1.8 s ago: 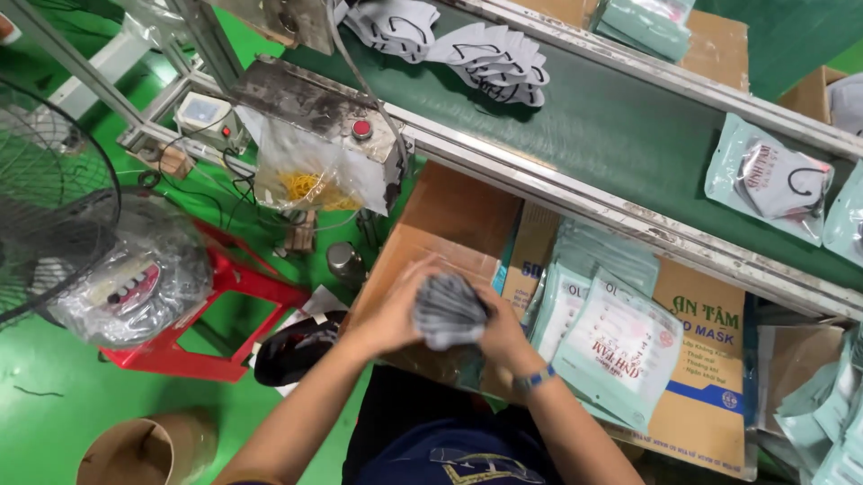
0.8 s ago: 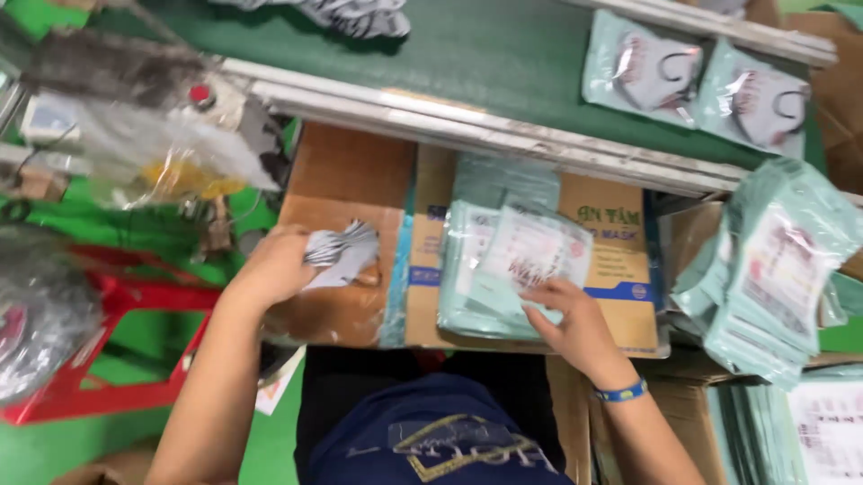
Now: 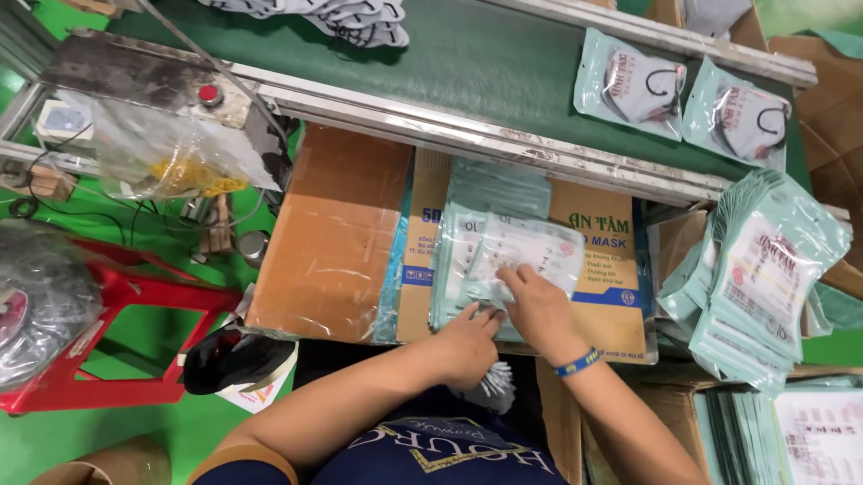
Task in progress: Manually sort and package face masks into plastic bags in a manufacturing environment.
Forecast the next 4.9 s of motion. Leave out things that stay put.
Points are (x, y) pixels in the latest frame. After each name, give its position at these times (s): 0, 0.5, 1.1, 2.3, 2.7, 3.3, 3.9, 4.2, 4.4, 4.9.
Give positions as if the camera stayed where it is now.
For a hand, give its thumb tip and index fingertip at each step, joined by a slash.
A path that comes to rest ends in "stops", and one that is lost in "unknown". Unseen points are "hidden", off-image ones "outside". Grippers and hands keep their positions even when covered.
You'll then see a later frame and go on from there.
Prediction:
stack of grey face masks: (491, 385) (462, 286) (510, 391) (671, 137) stops
mint green printed mask bag: (526, 263) (572, 263) (496, 384) (661, 138) stops
stack of grey face masks: (357, 20) (357, 20) (357, 20) (357, 20) (463, 50) (486, 213) (358, 248) (356, 261) (356, 245) (392, 262)
left hand: (470, 367)/(477, 354) (445, 280)/(468, 259) (506, 402)/(516, 385) (564, 140)/(581, 69) (475, 66)/(495, 57) (475, 205)/(457, 138) (352, 290)/(334, 224) (356, 287)/(330, 221) (359, 278)/(335, 224) (363, 292)/(346, 230)
right hand: (519, 298)/(511, 276) (500, 280)/(499, 248) (480, 382)/(469, 331) unknown

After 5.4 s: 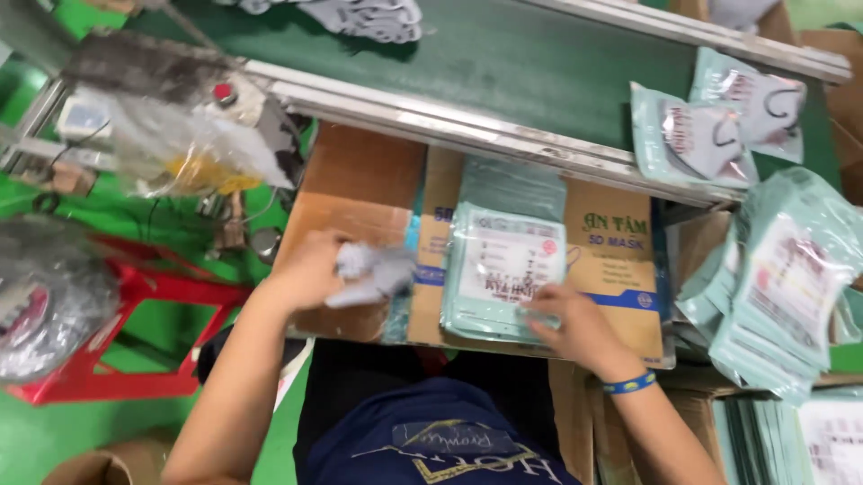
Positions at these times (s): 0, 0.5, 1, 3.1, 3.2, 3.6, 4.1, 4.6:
stack of grey face masks: (371, 272) (498, 402) (449, 310) (767, 94) stops
mint green printed mask bag: (506, 269) (507, 263) (537, 281) (756, 94) stops
stack of grey face masks: (367, 18) (367, 18) (367, 18) (362, 8) (367, 9) (484, 114) (405, 236) (366, 252)
left hand: (371, 277)/(361, 254) (481, 384)/(480, 375) (441, 299)/(459, 279) (358, 33)/(400, 16) (371, 26)/(403, 15) (495, 130)/(480, 46) (413, 277)/(398, 165) (367, 266)/(354, 223)
right hand: (531, 326)/(523, 307) (511, 313)/(508, 287) (508, 291)/(498, 272) unknown

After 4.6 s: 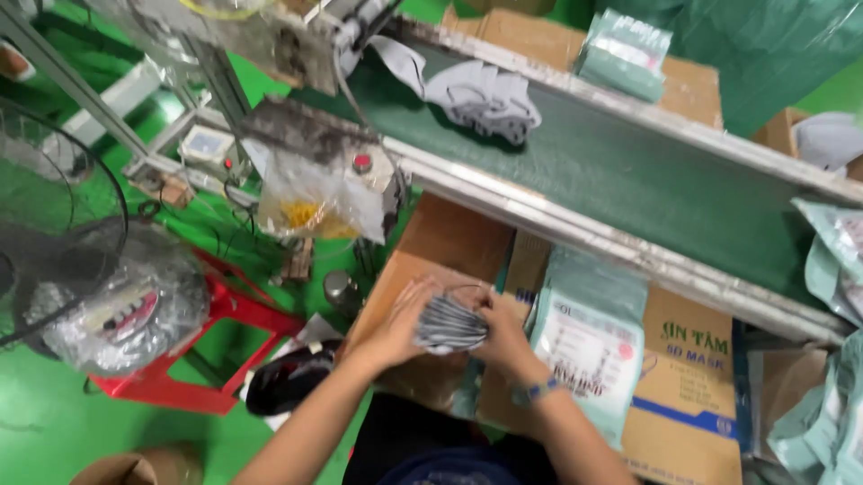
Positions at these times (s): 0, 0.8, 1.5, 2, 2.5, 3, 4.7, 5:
stack of grey face masks: (450, 323) (527, 361) outside (568, 424) (547, 393) (592, 409) (772, 170) (772, 170)
mint green printed mask bag: (587, 364) (587, 364) (585, 351) (604, 381) (609, 361) (574, 403) (766, 176) (766, 176)
stack of grey face masks: (485, 101) (485, 101) (485, 101) (485, 101) (485, 101) (485, 101) (555, 103) (662, 265)
left hand: (446, 336)/(444, 293) (505, 396)/(513, 356) (557, 474)/(544, 466) (536, 422)/(585, 404) (554, 380)/(553, 364) (565, 404)/(572, 406) (511, 135)/(537, 101) (582, 283)/(570, 216)
right hand: (454, 337)/(457, 297) (540, 405)/(547, 383) (593, 407)/(595, 389) (622, 406)/(599, 387) (597, 387)/(603, 352) (539, 466)/(541, 436) (638, 317)/(647, 302) (554, 308)/(606, 267)

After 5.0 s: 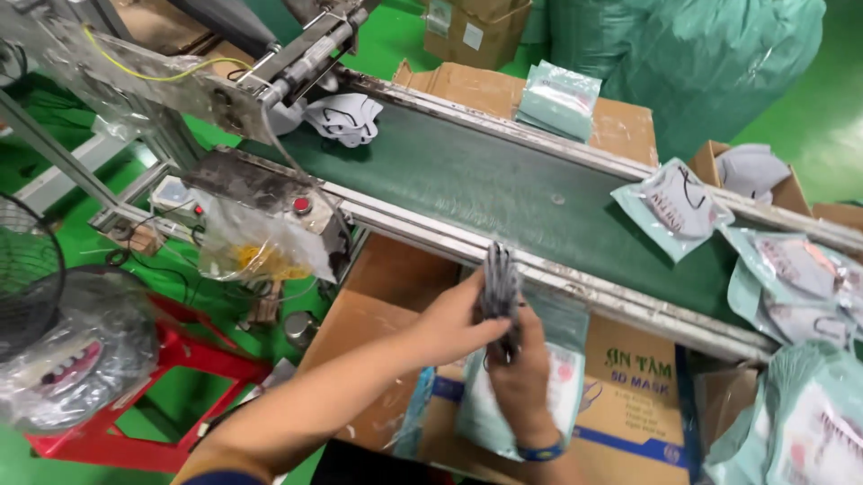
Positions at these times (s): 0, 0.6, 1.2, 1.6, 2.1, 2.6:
stack of grey face masks: (500, 299) (397, 376) (432, 357) (385, 369) outside (476, 446)
mint green printed mask bag: (523, 400) (523, 400) (523, 400) (523, 400) (542, 399) (577, 437)
left hand: (501, 319)/(489, 255) (390, 402)/(393, 338) (399, 408)/(398, 336) (380, 392)/(392, 359) outside (468, 434)/(490, 413)
right hand: (478, 344)/(521, 302) (408, 398)/(419, 346) (424, 406)/(414, 386) (531, 443)/(524, 422) (537, 435)/(532, 410) (535, 434)/(528, 408)

